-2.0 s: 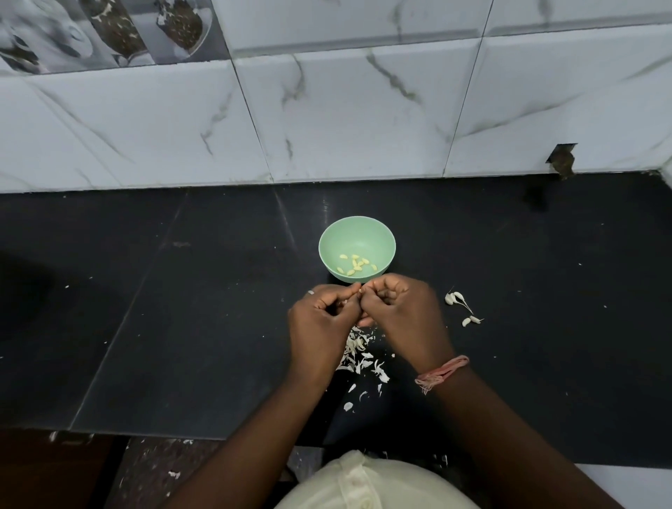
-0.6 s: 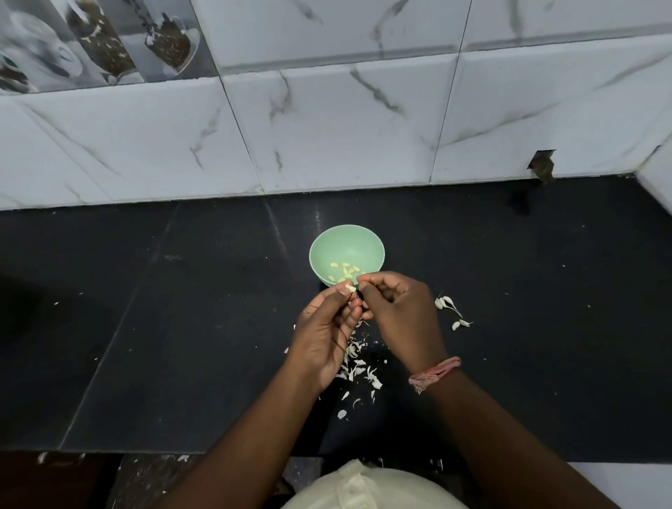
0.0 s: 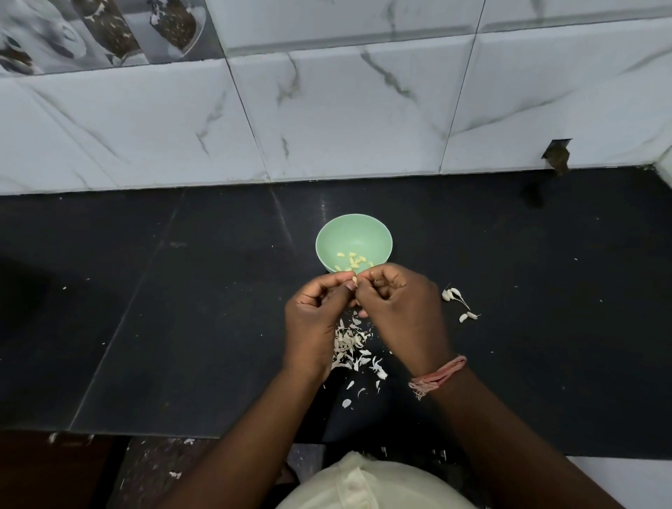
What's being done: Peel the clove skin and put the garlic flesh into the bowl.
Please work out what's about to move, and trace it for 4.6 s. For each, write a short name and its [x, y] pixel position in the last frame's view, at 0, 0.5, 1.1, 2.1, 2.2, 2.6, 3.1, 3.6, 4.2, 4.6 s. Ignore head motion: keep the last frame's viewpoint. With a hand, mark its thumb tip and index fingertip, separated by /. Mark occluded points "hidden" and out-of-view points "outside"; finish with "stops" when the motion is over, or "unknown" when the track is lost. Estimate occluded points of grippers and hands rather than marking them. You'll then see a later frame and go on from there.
small pale garlic clove: [355, 280] [355, 288] [337, 288] [355, 290] [356, 290] [355, 289] [356, 290] [357, 291] [345, 286] [349, 282]
left hand: [351, 286]/[351, 277] [348, 297]/[352, 283] [341, 293]/[346, 281] [348, 296]/[352, 287] [348, 296]/[353, 289] [344, 294]/[352, 289] [354, 300]/[352, 289] [355, 301]/[353, 286] [340, 293]/[344, 282] [332, 290]/[346, 281]
right hand: [357, 282]/[357, 285] [362, 292]/[358, 299] [365, 291]/[350, 288] [363, 291]/[371, 270] [363, 288]/[375, 271] [372, 289]/[374, 273] [364, 287]/[371, 278] [359, 289]/[363, 271] [357, 280]/[368, 272] [361, 278]/[364, 262]

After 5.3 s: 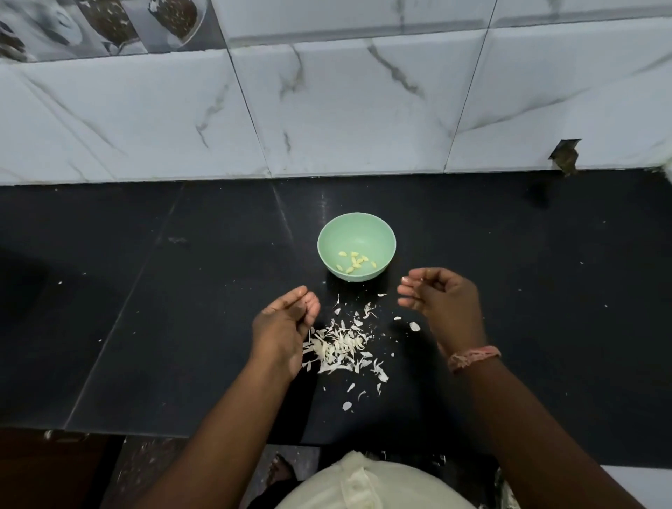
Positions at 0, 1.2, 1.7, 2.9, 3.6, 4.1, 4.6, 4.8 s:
small pale garlic clove: hidden [343, 281] [340, 283] [349, 248] [365, 256] hidden hidden hidden
left hand: [306, 308]/[309, 294] [313, 302]/[325, 296] [309, 303]/[320, 295] [331, 260]/[334, 251] [333, 272]/[341, 265] [362, 287]/[372, 282] [396, 304]/[407, 301] [388, 305]/[398, 300]
right hand: [415, 287]/[409, 279] [344, 283]/[351, 291] [347, 281]/[347, 289] [351, 250]/[347, 253] [370, 258]/[367, 267] [415, 310]/[408, 298] [444, 300]/[449, 306] [441, 302]/[438, 308]

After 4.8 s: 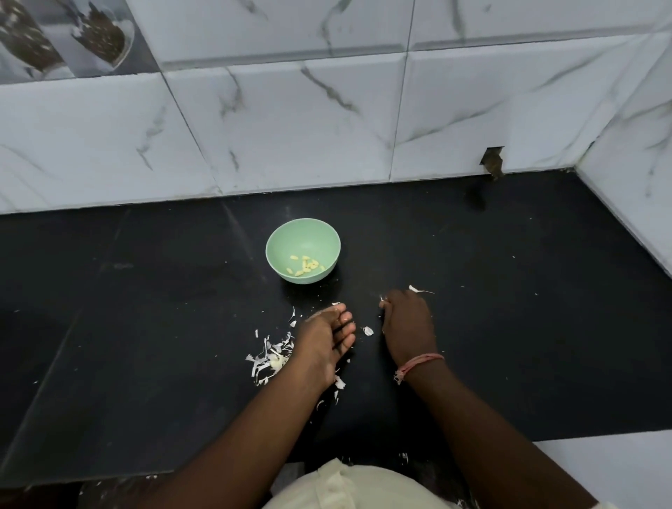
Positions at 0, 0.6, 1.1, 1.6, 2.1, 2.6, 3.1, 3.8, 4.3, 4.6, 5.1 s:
garlic clove with long thin stem: [403, 298] [403, 298] [403, 298] [403, 298] [403, 298] hidden hidden hidden [334, 333] [316, 326] [317, 316]
left hand: [338, 312]/[348, 306] [322, 327]/[323, 324] [314, 332]/[319, 325] [299, 299]/[306, 294] [324, 324]/[334, 317] [321, 321]/[330, 314] [313, 327]/[323, 319] [318, 325]/[328, 316] [322, 341]/[328, 331] [310, 333]/[311, 325] [306, 321]/[309, 313]
right hand: [390, 304]/[388, 311] [342, 323]/[338, 322] [340, 329]/[349, 326] [348, 353]/[336, 355] [395, 313]/[395, 316] [372, 304]/[368, 308] [347, 341]/[339, 351] [346, 339]/[348, 346] [335, 341]/[329, 345] [322, 331]/[325, 320] [312, 320]/[309, 321]

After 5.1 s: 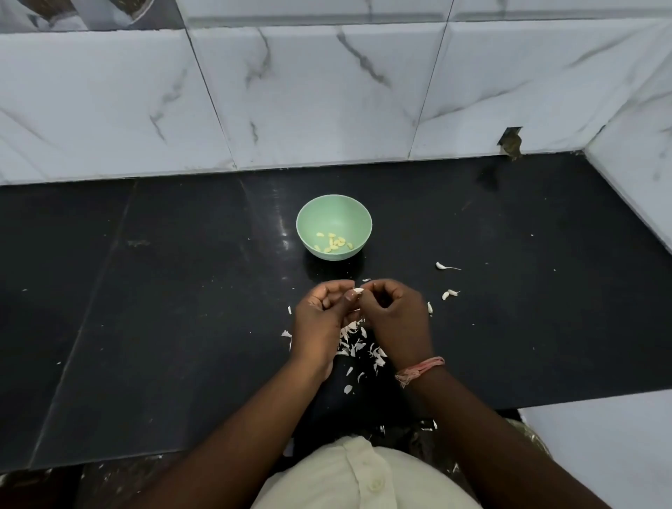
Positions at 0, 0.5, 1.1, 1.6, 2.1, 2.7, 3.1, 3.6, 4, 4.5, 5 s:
left hand: [353, 295]/[356, 288] [351, 295]/[360, 292] [344, 293]/[351, 290] [341, 301]/[343, 292] [349, 305]/[349, 290] [350, 310]/[355, 294] [352, 311]/[360, 296] [348, 307]/[361, 294] [346, 298]/[352, 288] [351, 306]/[355, 298] [348, 309]/[347, 296]
right hand: [361, 294]/[359, 295] [365, 300]/[358, 305] [375, 299]/[365, 290] [357, 298]/[350, 293] [360, 298]/[357, 303] [361, 308]/[357, 309] [363, 308]/[361, 317] [364, 305]/[358, 310] [364, 302]/[359, 306] [365, 308]/[360, 310] [372, 304]/[364, 305]

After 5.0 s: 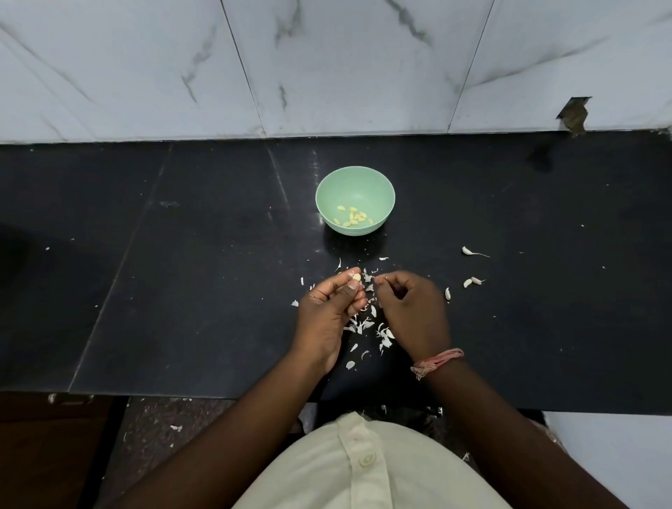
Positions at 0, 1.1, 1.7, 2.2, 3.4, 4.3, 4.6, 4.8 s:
garlic clove with long thin stem: [356, 277] [361, 284] [364, 276] [375, 276] [358, 282] [347, 280] [343, 283] [343, 285]
left hand: [356, 286]/[357, 272] [355, 287]/[362, 280] [361, 283]/[362, 272] [353, 285]/[353, 278] [351, 283]/[358, 282] [342, 282]/[349, 277] [339, 283]/[345, 282] [342, 288]/[343, 284]
right hand: [382, 284]/[374, 284] [368, 283]/[362, 290] [371, 280]/[364, 283] [385, 282]/[375, 278] [362, 282]/[362, 290] [374, 275]/[371, 282] [382, 298]/[363, 286] [365, 280]/[371, 285]

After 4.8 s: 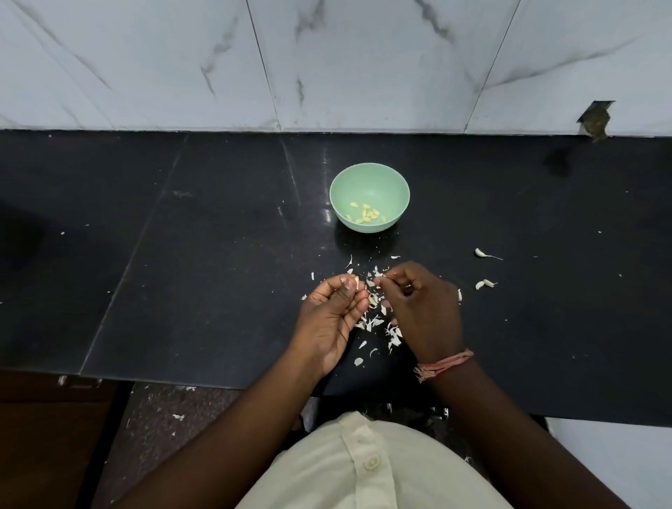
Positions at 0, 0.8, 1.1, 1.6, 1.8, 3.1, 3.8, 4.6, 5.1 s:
garlic clove with long thin stem: [356, 281] [370, 278] [367, 275] [367, 272] [368, 270] [357, 276] [379, 290] [378, 288] [373, 277]
left hand: [354, 284]/[356, 280] [365, 284]/[365, 272] [365, 282]/[361, 268] [366, 276]/[360, 262] [365, 275]/[360, 262] [352, 285]/[353, 272] [374, 297]/[376, 287] [370, 295]/[379, 285] [366, 283]/[378, 275]
right hand: [378, 277]/[384, 282] [379, 279]/[374, 275] [378, 279]/[373, 276] [373, 278]/[368, 280] [374, 274]/[369, 276] [363, 280]/[357, 285] [394, 301]/[382, 274] [392, 295]/[388, 296] [390, 283]/[389, 283]

